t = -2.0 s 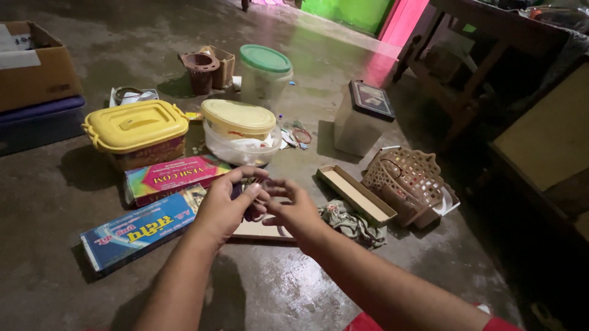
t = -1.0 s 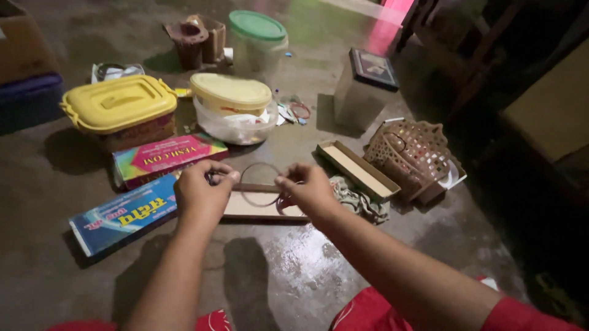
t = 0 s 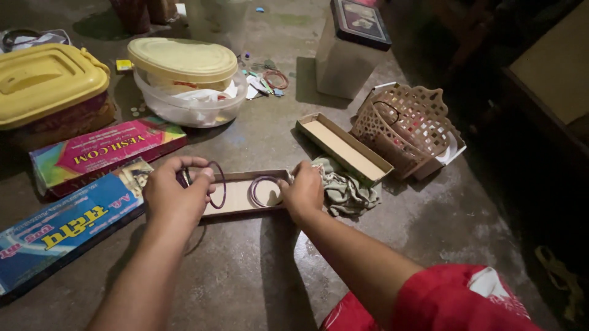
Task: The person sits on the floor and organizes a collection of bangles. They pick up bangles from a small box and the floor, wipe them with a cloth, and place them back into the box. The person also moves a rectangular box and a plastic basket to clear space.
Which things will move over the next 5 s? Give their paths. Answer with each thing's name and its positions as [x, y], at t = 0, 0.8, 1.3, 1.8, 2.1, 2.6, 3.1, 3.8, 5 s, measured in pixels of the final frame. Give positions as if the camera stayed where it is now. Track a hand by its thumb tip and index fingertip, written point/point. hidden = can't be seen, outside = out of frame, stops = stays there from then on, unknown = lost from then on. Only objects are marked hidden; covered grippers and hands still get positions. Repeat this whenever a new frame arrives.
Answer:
bunch of dark bangles: [187, 177] [190, 178] [179, 173] [145, 177] [164, 184] [207, 185] [217, 191] [218, 192] [156, 172]
thin maroon bangle: [214, 185] [217, 185] [227, 171] [202, 172] [218, 182] [269, 185] [269, 186] [266, 188] hidden
left hand: [208, 171]/[205, 165] [211, 172]/[208, 166] [203, 162]/[202, 152] [182, 170]/[169, 160] [199, 177]/[192, 170] [204, 157]/[217, 159] [216, 161]/[220, 158] [217, 162]/[221, 159] [182, 162]/[182, 140]
right hand: [280, 183]/[297, 175] [282, 186]/[292, 178] [250, 147]/[239, 160] [225, 172]/[227, 176] [244, 168]/[244, 174] [286, 174]/[289, 178] [282, 183]/[291, 177] [278, 187]/[292, 171] [237, 168]/[238, 170]

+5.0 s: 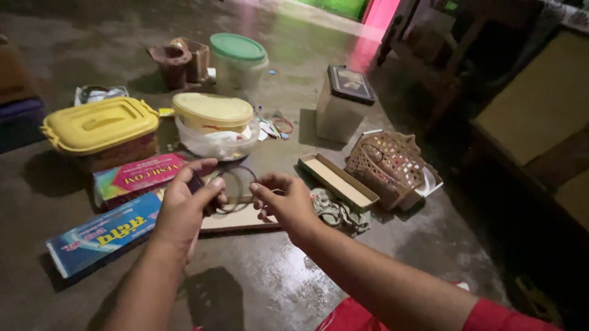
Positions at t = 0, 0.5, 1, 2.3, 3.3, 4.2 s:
bunch of dark bangles: [198, 187] [188, 192] [215, 195] [225, 197] stops
thin maroon bangle: [234, 188] [231, 201] [262, 201] [274, 208] stops
left hand: [217, 180]/[216, 166] [219, 190]/[217, 184] [237, 194]/[236, 187] [239, 194]/[241, 191] [228, 197]/[236, 190] [232, 194]/[238, 186]
right hand: [253, 186]/[253, 189] [253, 200]/[253, 203] [281, 201]/[280, 203] [270, 213]/[280, 213] [263, 223]/[274, 217] [266, 200]/[277, 185]

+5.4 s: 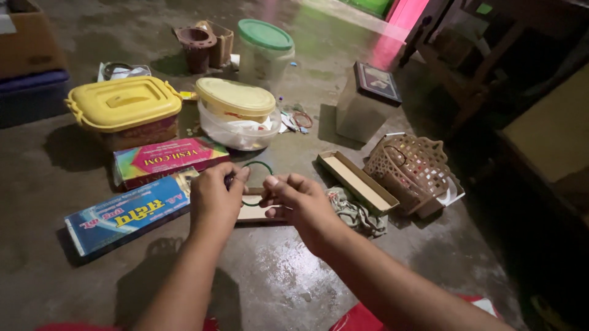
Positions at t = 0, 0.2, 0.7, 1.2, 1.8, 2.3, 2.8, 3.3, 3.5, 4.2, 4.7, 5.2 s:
shallow cardboard box tray: [258, 208] [258, 208] [258, 208] [276, 208] [279, 209] [272, 213] stops
bunch of dark bangles: [228, 180] [232, 181] [237, 187] [239, 186] [239, 186] [239, 185] [239, 186] [240, 187] [240, 186] [239, 187] [251, 185] [214, 189]
green bangle: [256, 183] [257, 182] [292, 204] [302, 205] stops
left hand: [248, 168]/[244, 177] [252, 169]/[246, 179] [249, 179]/[250, 179] [253, 180]/[252, 180] [255, 180]/[254, 180] [254, 181]/[253, 179] [254, 181]/[253, 180] [254, 181]/[252, 181] [254, 181]/[252, 180] [245, 188]/[253, 178] [261, 185]/[272, 167] [232, 179]/[231, 156]
right hand: [273, 178]/[269, 187] [274, 179]/[270, 187] [301, 198]/[299, 203] [311, 198]/[318, 199] [310, 208]/[322, 204] [313, 202]/[325, 198] [288, 217]/[301, 196] [289, 222]/[300, 199] [292, 228]/[302, 215] [297, 227]/[303, 213] [285, 191]/[280, 190] [272, 188]/[267, 194]

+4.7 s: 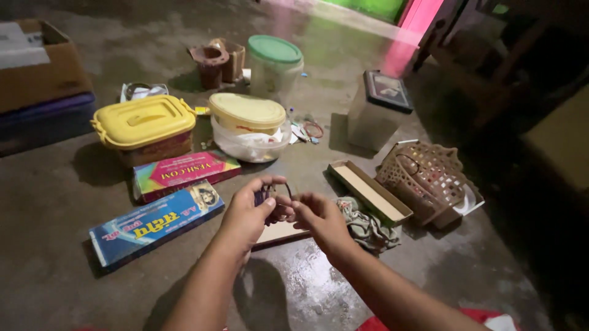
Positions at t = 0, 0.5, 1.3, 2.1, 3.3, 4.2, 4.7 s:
bunch of dark bangles: [262, 200] [226, 204] [229, 202] [235, 199] [247, 196] [229, 194] [229, 188]
pale yellow bangle: hidden [261, 197] [263, 203] [277, 226] hidden hidden hidden
left hand: [273, 199]/[283, 181] [244, 194]/[243, 171] [250, 192]/[247, 193] [247, 200]/[249, 187] [259, 194]/[264, 181] [244, 195]/[241, 184] [247, 186]/[242, 181]
right hand: [296, 204]/[292, 203] [282, 203]/[278, 209] [285, 197]/[283, 201] [287, 221]/[292, 221] [283, 210]/[293, 198] [285, 189]/[278, 196] [283, 192]/[278, 202]

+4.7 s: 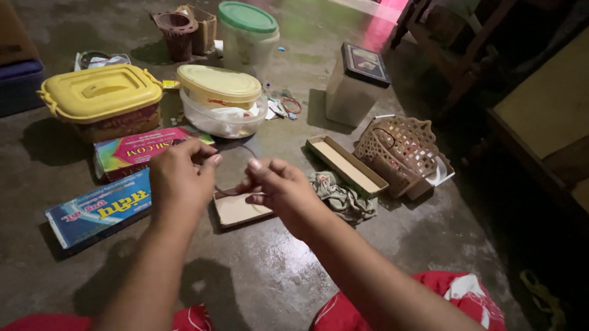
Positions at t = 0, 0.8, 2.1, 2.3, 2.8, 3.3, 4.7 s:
bunch of dark bangles: [198, 161] [205, 164] [214, 178] [215, 178] [227, 183] [216, 168] [221, 172]
thin maroon bangle: [235, 170] [256, 180] [272, 197] stops
left hand: [218, 158]/[212, 152] [219, 164]/[216, 156] [199, 135]/[227, 150] [203, 136]/[229, 150] [230, 160]/[245, 153] [228, 163]/[223, 159] [241, 166]/[228, 168]
right hand: [256, 162]/[253, 173] [272, 178]/[270, 184] [268, 224]/[284, 195] [265, 227]/[283, 192] [245, 181]/[242, 175] [264, 158]/[261, 159] [257, 184]/[254, 185]

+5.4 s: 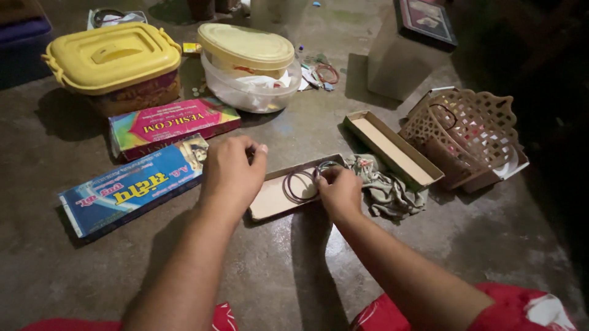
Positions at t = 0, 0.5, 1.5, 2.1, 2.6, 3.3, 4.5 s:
bunch of dark bangles: [250, 154] [252, 155] [254, 153] [256, 154] [256, 156] [259, 156] [226, 155]
left hand: [264, 147]/[256, 151] [265, 148]/[258, 154] [267, 147]/[260, 151] [267, 148]/[261, 151] [268, 148]/[262, 152] [269, 150]/[263, 154] [241, 151]/[237, 149]
right hand: [319, 178]/[325, 175] [314, 185]/[326, 181] [314, 182]/[320, 175] [315, 182]/[318, 175] [310, 185]/[325, 178] [315, 183]/[326, 178] [287, 159]/[279, 177]

